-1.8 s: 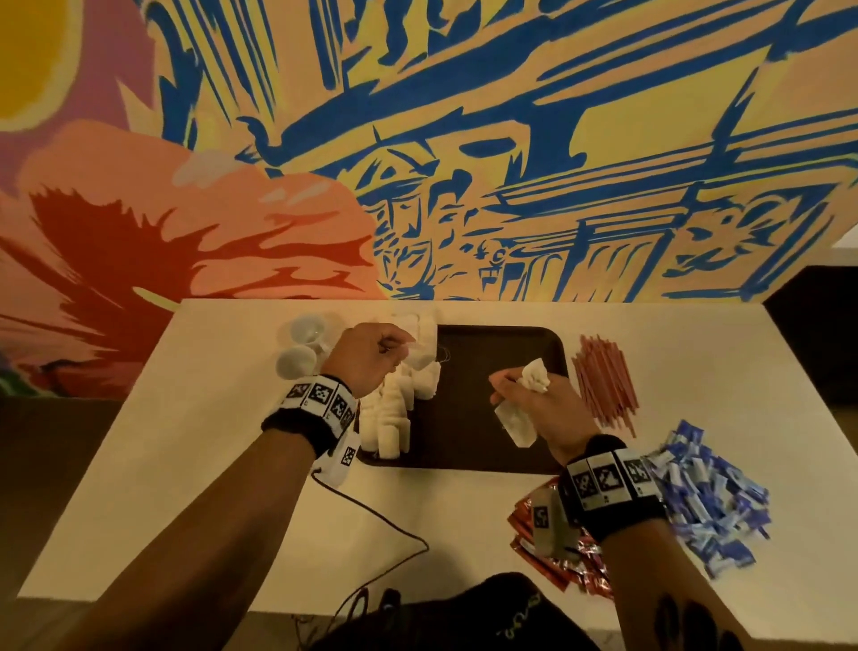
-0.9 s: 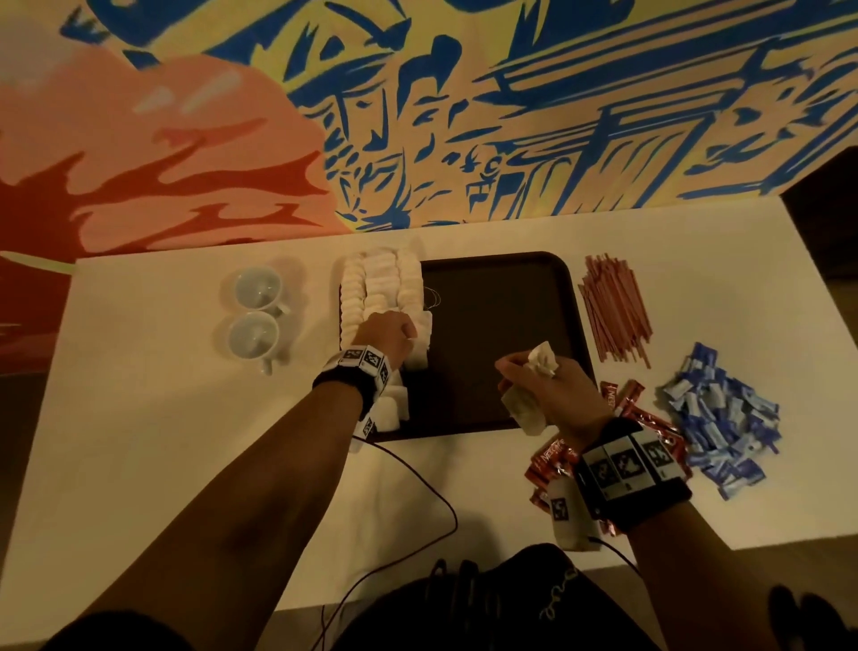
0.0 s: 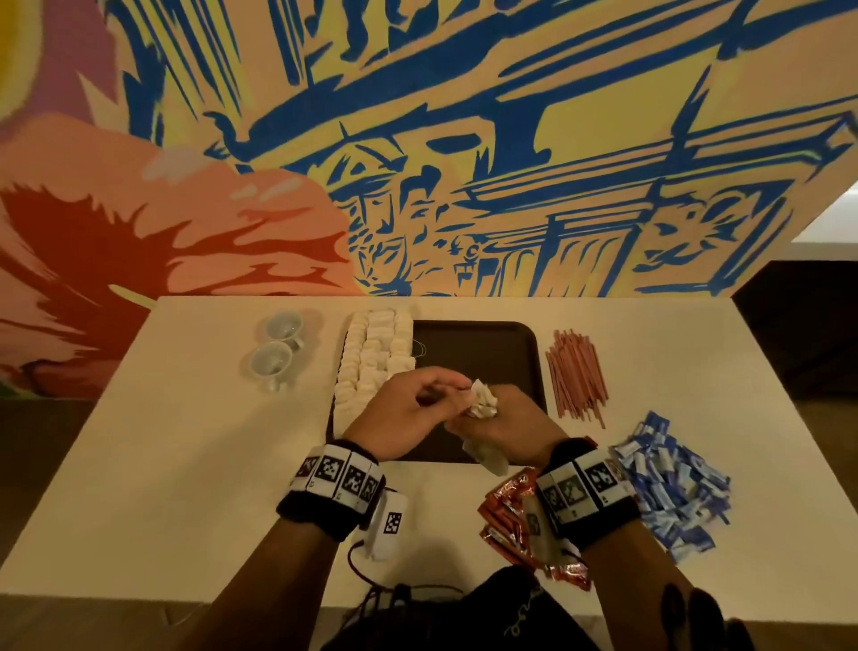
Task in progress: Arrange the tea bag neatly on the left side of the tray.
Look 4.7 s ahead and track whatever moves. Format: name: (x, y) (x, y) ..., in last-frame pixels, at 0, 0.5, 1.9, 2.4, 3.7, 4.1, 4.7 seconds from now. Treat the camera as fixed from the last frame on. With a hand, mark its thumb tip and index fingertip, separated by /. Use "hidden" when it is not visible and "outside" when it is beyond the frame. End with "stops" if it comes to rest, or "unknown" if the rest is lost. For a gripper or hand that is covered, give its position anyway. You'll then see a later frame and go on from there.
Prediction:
bunch of white tea bags: (483, 419) (506, 460) (506, 404) (452, 408) (476, 416) (470, 413) (471, 400)
white tea bag: (481, 399) (490, 402) (421, 397) (418, 369) (399, 398) (400, 371) (396, 370)
left hand: (467, 393)/(472, 383) (471, 387)/(469, 394) (408, 398)/(408, 407) (406, 376)/(405, 373) (399, 388)/(402, 389) (388, 363)/(394, 363) (452, 431)/(454, 383)
right hand: (452, 419)/(456, 426) (470, 453)/(465, 435) (471, 368)/(470, 390) (416, 376)/(416, 381) (453, 392)/(455, 390) (447, 385)/(449, 386) (459, 351)/(441, 382)

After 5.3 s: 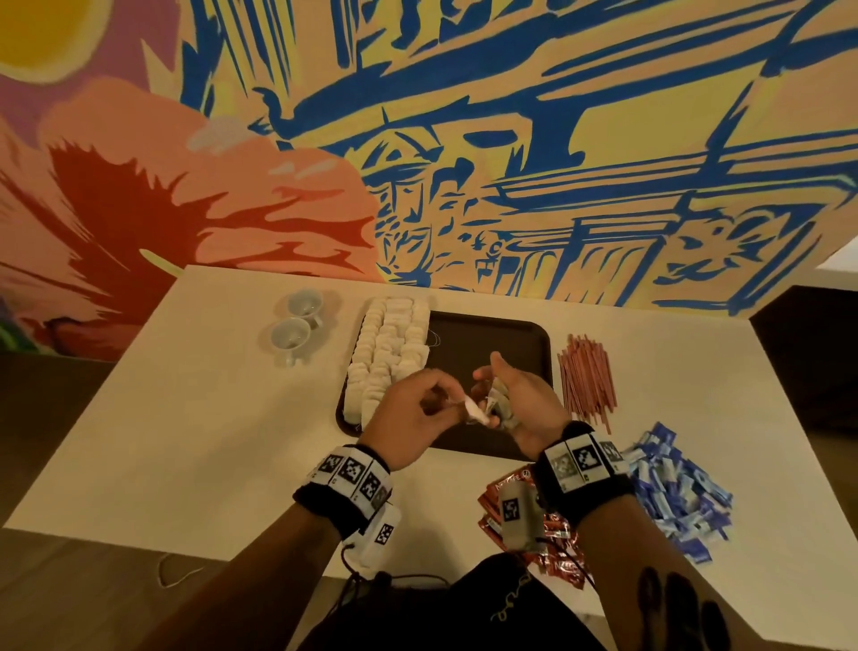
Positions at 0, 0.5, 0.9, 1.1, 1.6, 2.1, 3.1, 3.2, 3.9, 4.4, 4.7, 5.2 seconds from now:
bunch of white tea bags: (501, 405) (510, 411) (530, 454) (536, 461) (490, 415) (469, 411) (460, 411) (457, 413) (428, 473) (441, 493) (458, 473) (457, 481)
white tea bag: (476, 409) (461, 386) (482, 421) (486, 416) (448, 387) (407, 352) (407, 381) (407, 381) (407, 381) hidden hidden hidden
left hand: (462, 409)/(461, 400) (458, 395)/(451, 378) (462, 409)/(473, 398) (466, 431)/(479, 418) (437, 392)/(435, 366) (399, 353)/(405, 343) (406, 355)/(409, 349) (407, 363)/(409, 356) (414, 475)/(417, 449) (385, 466)/(402, 452) (396, 444)/(418, 463) (405, 472)/(407, 458)
right hand: (493, 353)/(473, 378) (471, 401)/(475, 398) (514, 387)/(479, 421) (500, 417)/(482, 423) (449, 406)/(451, 406) (449, 397)/(449, 390) (459, 405)/(449, 388) (454, 408)/(445, 389) (416, 451)/(407, 436) (413, 483)/(412, 461) (427, 482)/(431, 456) (423, 471)/(423, 473)

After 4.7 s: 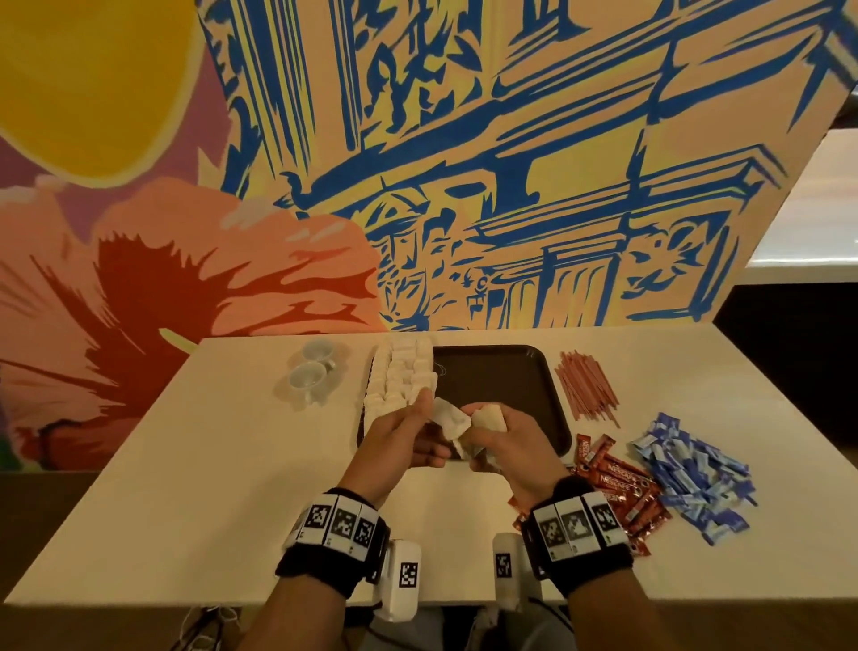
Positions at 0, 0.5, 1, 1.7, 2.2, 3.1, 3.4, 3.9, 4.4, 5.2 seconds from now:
bunch of white tea bags: (487, 423) (487, 430) (483, 380) (475, 385) (471, 385) (480, 412) (478, 406) (485, 371) (503, 387) (501, 396)
white tea bag: (450, 419) (441, 427) (442, 397) (441, 391) (439, 376) (422, 409) (421, 409) (424, 393) hidden hidden
white tea bag: hidden hidden hidden hidden hidden hidden hidden hidden (471, 376) (454, 380)
left hand: (429, 396)/(450, 419) (439, 428)/(438, 424) (426, 404)/(428, 396) (416, 373)/(431, 387) (432, 366)/(433, 365) (421, 403)/(424, 403) (417, 402)/(419, 397) (437, 357)/(442, 358) (447, 383)/(448, 380) (435, 373)/(434, 350)
right hand: (461, 434)/(460, 413) (456, 423)/(455, 431) (458, 377)/(455, 386) (446, 383)/(449, 390) (440, 386)/(446, 393) (469, 418)/(463, 401) (466, 411)/(464, 394) (471, 370)/(468, 368) (478, 369)/(467, 373) (464, 398)/(463, 385)

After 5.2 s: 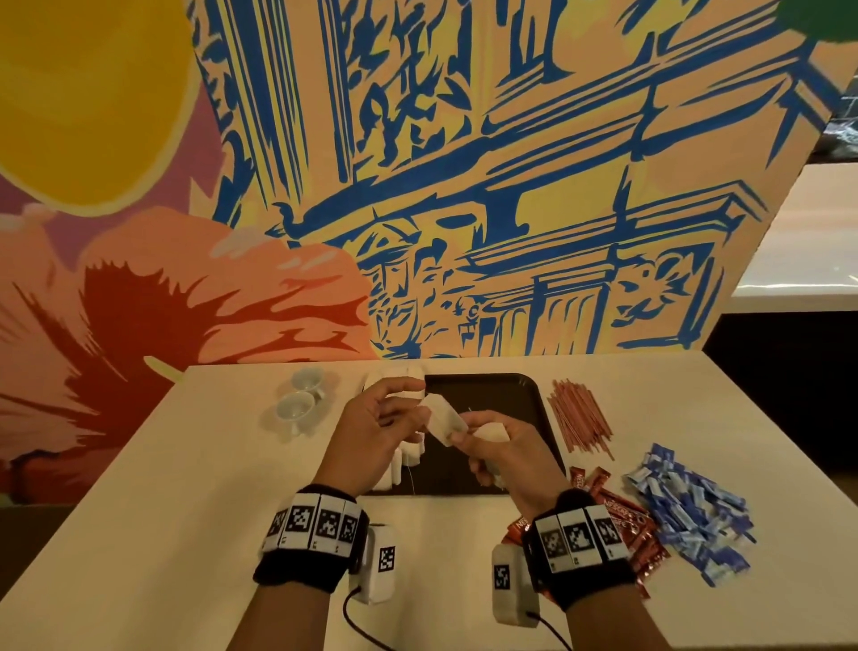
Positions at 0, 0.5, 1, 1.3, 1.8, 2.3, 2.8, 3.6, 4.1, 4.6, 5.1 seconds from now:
bunch of white tea bags: (492, 435) (492, 432) (482, 449) (488, 431) (484, 459) (480, 468) (482, 471) (464, 492) hidden hidden hidden
white tea bag: (444, 419) (444, 415) (440, 426) (439, 408) (413, 408) (411, 457) (411, 451) (405, 428) hidden hidden hidden
white tea bag: hidden hidden hidden hidden hidden hidden hidden (445, 462) (447, 425) (435, 416) (437, 426)
left hand: (424, 411)/(423, 387) (424, 401)/(427, 394) (429, 401)/(434, 404) (429, 408)/(430, 383) (408, 408)/(409, 402) (412, 453)/(416, 450) (408, 437)/(415, 438) (441, 459)/(441, 451) (439, 453)/(438, 443) (431, 441)/(422, 416) (431, 425)/(431, 406)
right hand: (454, 437)/(453, 422) (456, 429)/(454, 417) (467, 399)/(442, 429) (456, 424)/(444, 403) (474, 448)/(456, 440) (470, 444)/(458, 455) (480, 430)/(457, 460) (452, 435)/(422, 465) (441, 433)/(449, 412) (448, 414)/(444, 410) (443, 431)/(437, 429)

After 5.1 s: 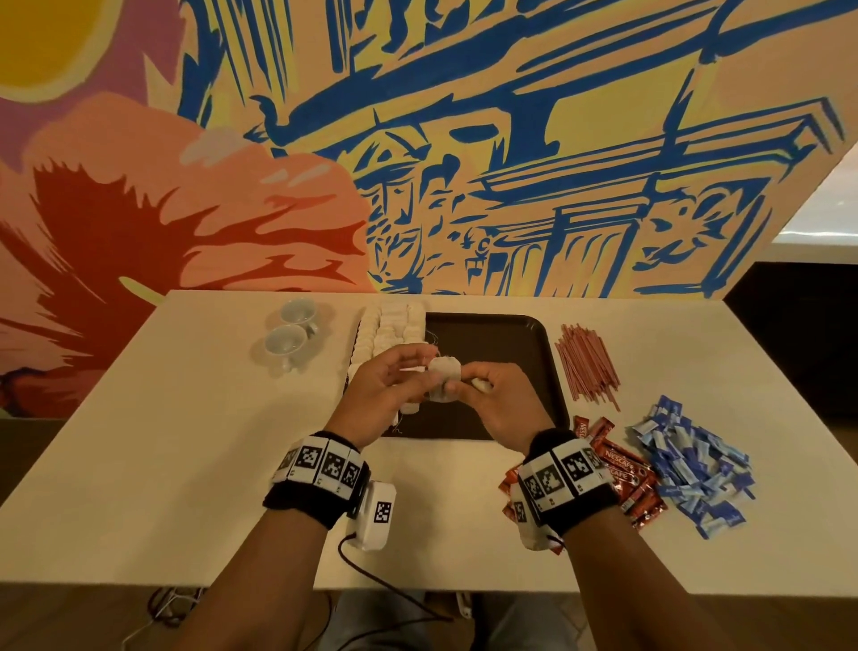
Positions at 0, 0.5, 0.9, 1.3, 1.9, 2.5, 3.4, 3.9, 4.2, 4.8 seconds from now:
white tea bag: (444, 377) (438, 383) (438, 378) (420, 362) (408, 401) (408, 371) hidden hidden hidden hidden
white tea bag: (481, 387) (478, 389) (466, 391) (486, 419) (489, 428) (466, 417) (464, 407) (464, 423) (465, 419) (460, 411)
left hand: (436, 374)/(437, 353) (429, 367)/(429, 365) (429, 366)/(431, 365) (415, 349)/(417, 345) (408, 393)/(410, 391) (458, 397)/(459, 397) (460, 386)/(464, 381) (460, 411)/(467, 391) (460, 406)/(465, 394) (458, 382)/(464, 387)
right hand: (449, 381)/(441, 378) (443, 386)/(438, 378) (429, 388)/(431, 395) (485, 376)/(461, 393) (486, 421)/(478, 404) (480, 410)/(475, 407) (465, 425)/(459, 419) (461, 447)/(457, 424) (461, 427)/(454, 425) (449, 423)/(439, 406)

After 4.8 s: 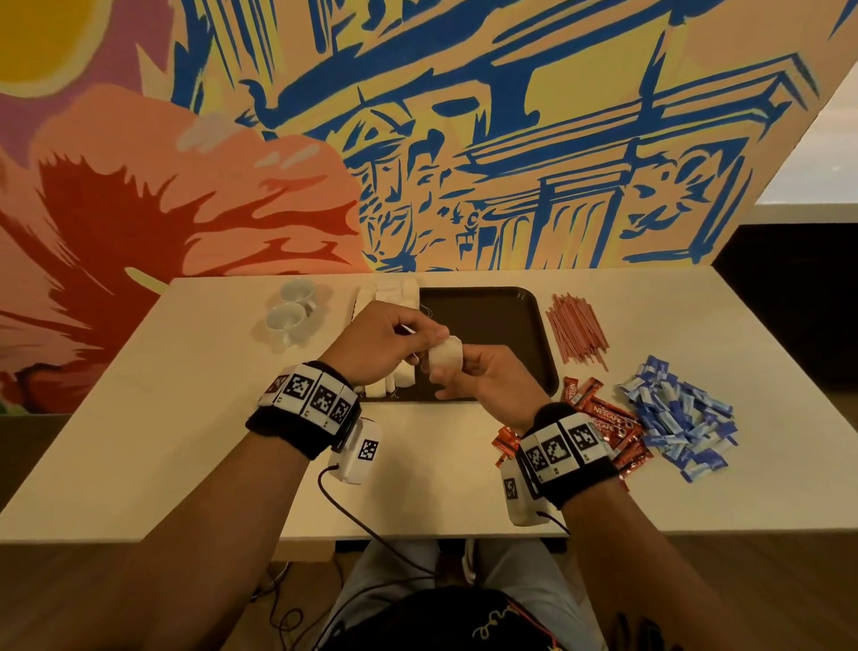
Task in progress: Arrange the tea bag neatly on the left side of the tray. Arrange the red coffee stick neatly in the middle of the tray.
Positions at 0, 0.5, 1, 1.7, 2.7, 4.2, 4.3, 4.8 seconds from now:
white tea bag: (445, 358) (433, 355) (403, 369) (405, 376) stops
bunch of red coffee sticks: (590, 430) (590, 430) (590, 430) (566, 438) (570, 432) (546, 416) (539, 410) (561, 398)
left hand: (441, 330)/(447, 335) (425, 346)/(430, 341) (402, 363)/(402, 363) (489, 410)/(490, 391) (546, 472)/(548, 418) (499, 407)/(488, 406) (502, 402)/(495, 404) (550, 399)/(560, 402)
right hand: (435, 369)/(426, 356) (431, 365)/(425, 367) (512, 456)/(536, 390) (547, 489)/(567, 407) (587, 492)/(585, 420) (586, 442)/(579, 414) (590, 432)/(585, 411) (581, 399)/(579, 394)

